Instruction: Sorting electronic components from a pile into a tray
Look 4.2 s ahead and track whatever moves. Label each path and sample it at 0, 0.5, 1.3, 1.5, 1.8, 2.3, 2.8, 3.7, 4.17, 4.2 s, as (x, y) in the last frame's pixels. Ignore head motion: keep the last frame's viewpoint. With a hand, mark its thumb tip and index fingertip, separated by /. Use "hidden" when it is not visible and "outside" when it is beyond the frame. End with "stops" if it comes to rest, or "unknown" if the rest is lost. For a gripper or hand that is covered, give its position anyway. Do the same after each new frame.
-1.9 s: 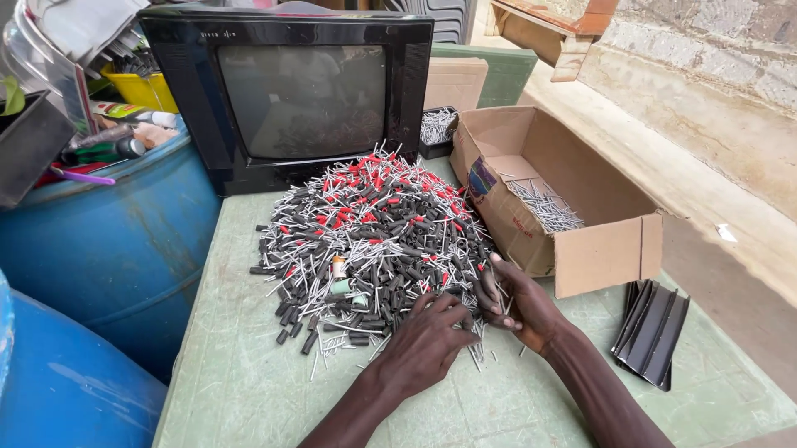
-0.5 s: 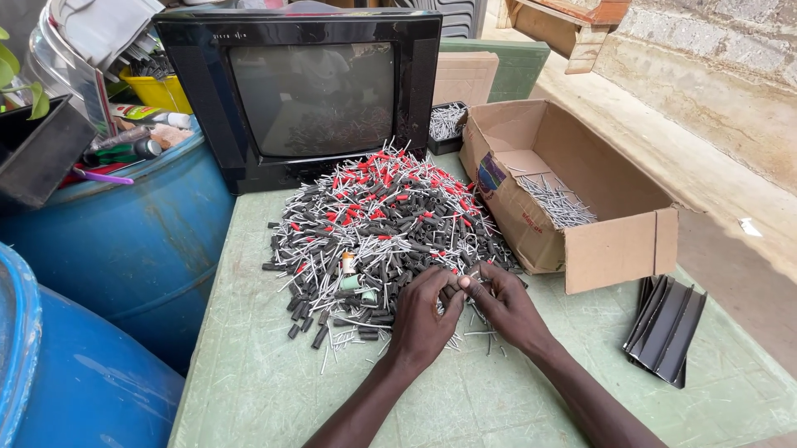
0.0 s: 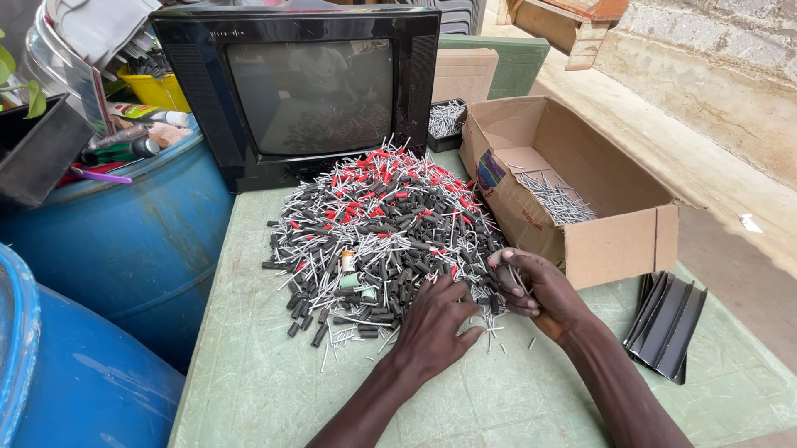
bunch of silver metal pins: (516, 276) (512, 284) (506, 296) (482, 288) (536, 249) hidden hidden hidden hidden hidden
left hand: (483, 331)/(482, 312) (463, 299)/(459, 305) (457, 290)/(455, 299) (473, 289)/(460, 304) (459, 277)/(462, 266) (468, 299)/(474, 280) (508, 350)/(505, 338) (508, 292)/(511, 295) (546, 200)/(561, 183) (544, 202)/(560, 185)
right hand: (504, 252)/(487, 263) (492, 313)/(515, 327) (504, 276)/(501, 289) (465, 282)/(471, 299) (538, 222)/(531, 233) (562, 174)/(576, 155) (537, 337)/(540, 346) (554, 342)/(545, 342) (601, 167)/(597, 156) (600, 156)/(595, 146)

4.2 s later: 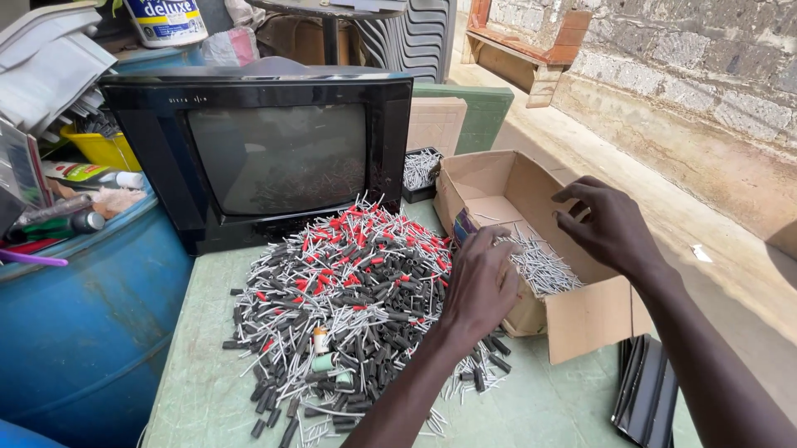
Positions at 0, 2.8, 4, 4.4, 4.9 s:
black plastic tray: (421, 174) (444, 73) (482, 128) (506, 123) (527, 130)
left hand: (506, 267)/(521, 250) (483, 248)/(474, 241) (468, 272)/(474, 243) (474, 269)/(473, 233) (414, 334)/(412, 280)
right hand: (557, 217)/(553, 206) (487, 98)/(483, 95) (531, 143)/(540, 146) (554, 143)/(557, 154) (571, 173)/(580, 170)

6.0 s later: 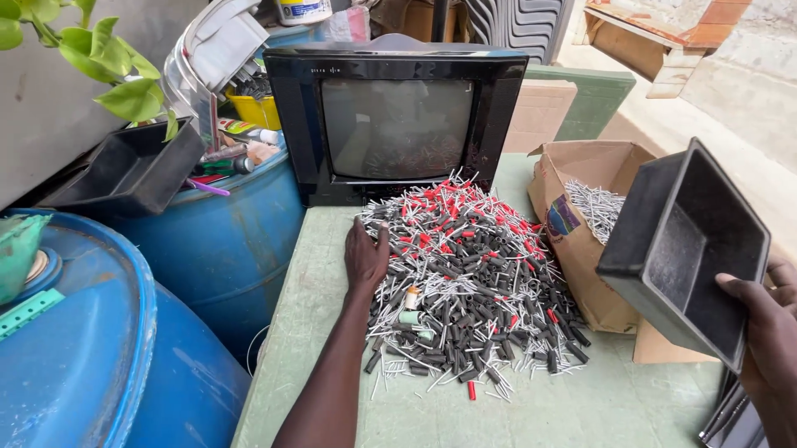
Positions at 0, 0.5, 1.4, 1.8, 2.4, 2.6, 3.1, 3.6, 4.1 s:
black plastic tray: (689, 253) (614, 250) (330, 225) (315, 238) (326, 242) (327, 238) (340, 243) (350, 257) (350, 257)
left hand: (384, 226)/(355, 215) (407, 219)/(381, 215) (261, 243)/(269, 233) (289, 254)/(274, 236) (291, 260)/(283, 236) (306, 252)/(286, 234) (309, 260)/(298, 253) (390, 289)/(395, 275) (426, 333)/(435, 303)
right hand: (724, 278)/(738, 261) (651, 271)/(657, 252) (369, 225)/(385, 188) (381, 233)/(383, 234) (391, 272)/(392, 262) (395, 270)/(396, 259) (471, 250)/(454, 239) (511, 264)/(504, 250) (461, 313)/(454, 297)

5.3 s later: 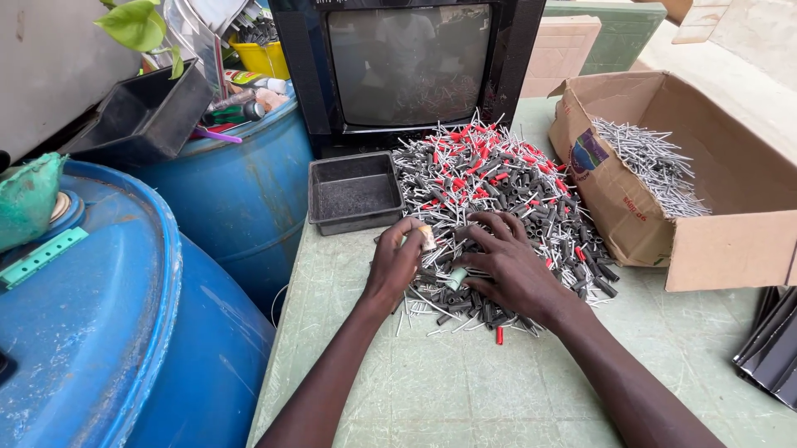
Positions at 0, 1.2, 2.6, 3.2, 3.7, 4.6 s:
orange and white cylindrical component: (427, 236) (430, 266) hidden (398, 191) stops
mint green cylindrical component: (456, 277) (455, 247) (363, 182) (394, 195) (394, 195) hidden
left hand: (420, 238)/(429, 240) (451, 243)/(456, 244) (362, 178)/(360, 179) (488, 276)/(497, 272) (487, 276)/(490, 266) (487, 276)/(489, 269)
right hand: (462, 285)/(461, 271) (459, 257)/(459, 239) (519, 209)/(507, 198) (524, 251)/(520, 251) (524, 237)/(525, 237) (551, 261)/(557, 263)

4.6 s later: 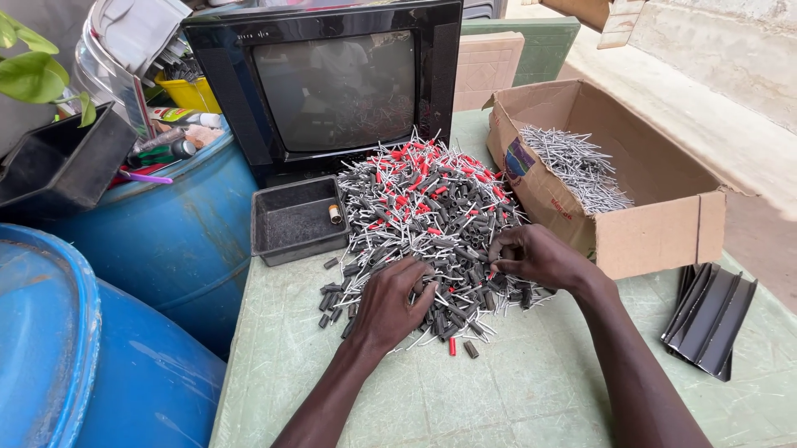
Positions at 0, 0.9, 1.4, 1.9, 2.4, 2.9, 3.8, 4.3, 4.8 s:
left hand: (432, 286)/(434, 278) (441, 292)/(444, 271) (436, 295)/(447, 268) (426, 283)/(434, 262) (427, 281)/(428, 279) (419, 273)/(422, 266) (381, 252)/(393, 254) (377, 247)/(389, 257) (373, 242)/(398, 238)
right hand: (493, 264)/(498, 264) (478, 272)/(473, 274) (462, 248)/(442, 236) (455, 250)/(453, 246) (451, 242)/(445, 237) (444, 258)/(447, 258) (443, 271)/(445, 255) (450, 237)/(451, 244) (440, 222)/(443, 242)

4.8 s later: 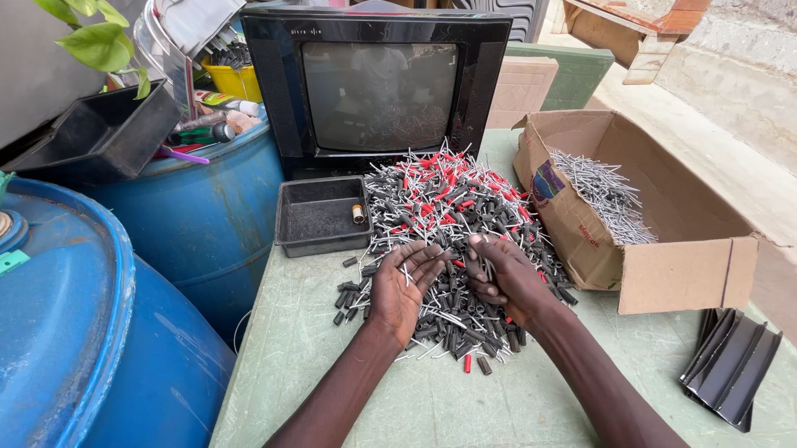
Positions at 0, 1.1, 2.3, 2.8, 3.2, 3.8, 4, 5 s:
bunch of silver metal pins: hidden hidden (458, 269) (457, 265) (445, 265) (398, 233) (417, 249) (437, 268)
short black tube: hidden hidden hidden (627, 416) (627, 416) (627, 416) (627, 416) (700, 313)
left hand: (399, 246)/(423, 245) (406, 244)/(435, 226) (454, 276)/(465, 270) (452, 267)/(438, 237) (446, 263)/(453, 259) (389, 230)/(402, 227) (411, 242)/(420, 243) (432, 264)/(439, 264)
right hand: (470, 234)/(470, 254) (609, 186)/(622, 183) (461, 270)/(458, 266) (461, 272)/(464, 273) (460, 273)/(456, 277) (487, 288)/(498, 314) (514, 245)/(505, 247) (683, 286)/(678, 315)

